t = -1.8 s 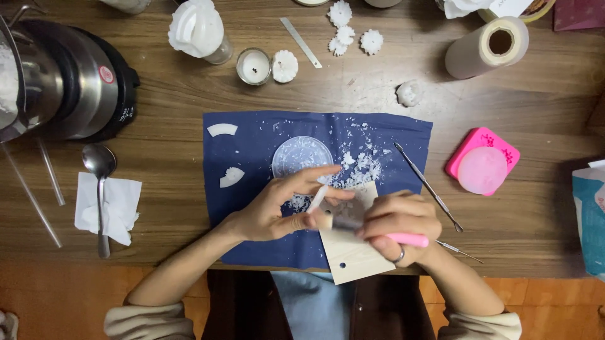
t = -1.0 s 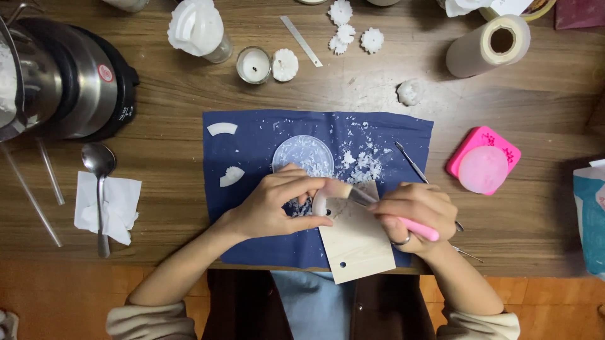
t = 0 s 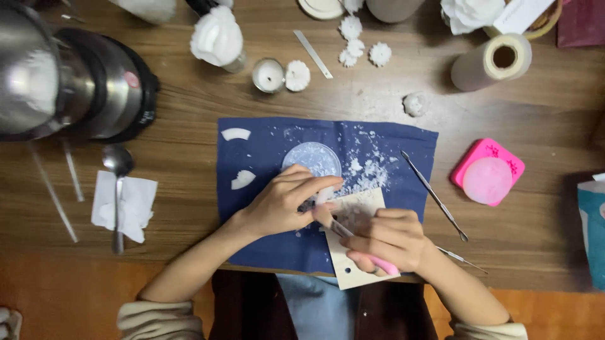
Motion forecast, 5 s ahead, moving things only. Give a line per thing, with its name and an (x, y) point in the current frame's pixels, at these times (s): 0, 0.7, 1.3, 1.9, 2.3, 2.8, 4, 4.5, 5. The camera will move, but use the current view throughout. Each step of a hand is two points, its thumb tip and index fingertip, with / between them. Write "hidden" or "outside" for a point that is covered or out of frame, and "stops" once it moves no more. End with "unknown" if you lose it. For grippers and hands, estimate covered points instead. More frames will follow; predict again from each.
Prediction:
pink-handled makeup brush: (356, 242) (372, 248) (370, 251) (367, 241) (379, 199) (352, 202) (386, 212) (372, 224) (385, 213)
curved white wax piece: (324, 196) (259, 71) (271, 73) stops
curved white wax piece: (236, 134) (236, 134) (245, 139) (254, 143) (319, 163) (321, 171) (335, 192) (329, 183) (329, 188)
left hand: (330, 201)/(341, 178) (291, 84)/(264, 52) (289, 104)/(253, 48) (265, 146)/(259, 142) (320, 175)/(330, 148) (324, 187)/(326, 150) (331, 205)/(346, 177) (325, 195)/(344, 171) (325, 199)/(343, 166)
right hand: (354, 252)/(348, 246) (371, 255)/(362, 248) (366, 259)/(360, 249) (366, 249)/(361, 245) (375, 208)/(372, 204) (345, 208)/(341, 203) (383, 214)/(372, 208) (374, 234)/(361, 228) (387, 220)/(376, 218)

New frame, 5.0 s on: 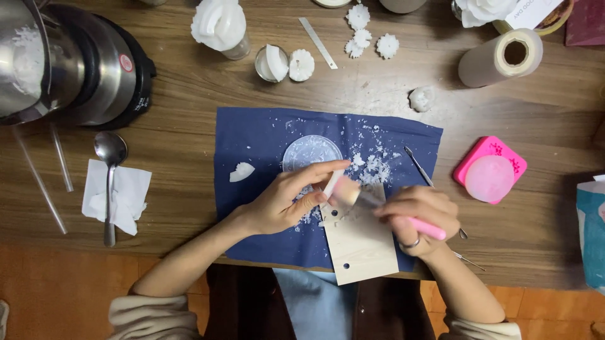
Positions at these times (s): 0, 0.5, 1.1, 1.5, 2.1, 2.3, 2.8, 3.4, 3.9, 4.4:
pink-handled makeup brush: (389, 211) (390, 220) (394, 226) (393, 223) (392, 212) (389, 206) (370, 221) (359, 230) (383, 206) (361, 224)
curved white wax piece: (332, 184) (259, 87) (266, 63) stops
jagged white wax piece: (242, 172) (242, 172) (242, 172) (242, 172) (299, 185) (334, 184) (327, 178) (312, 164) (329, 182) (332, 183)
left hand: (328, 195)/(347, 162) (283, 98)/(257, 66) (283, 73)/(263, 44) (273, 109)/(252, 71) (303, 193)/(308, 175) (331, 185)/(340, 168) (330, 185)/(336, 169) (310, 165)/(321, 151) (322, 179)/(338, 170) (327, 179)/(343, 170)
right hand: (392, 218)/(379, 216) (398, 220)/(383, 220) (399, 226)/(383, 222) (397, 223)/(383, 221) (396, 219)/(382, 212) (394, 217)/(382, 206) (374, 227)/(364, 222) (358, 237)/(349, 234) (383, 221)/(373, 211) (360, 231)/(351, 226)

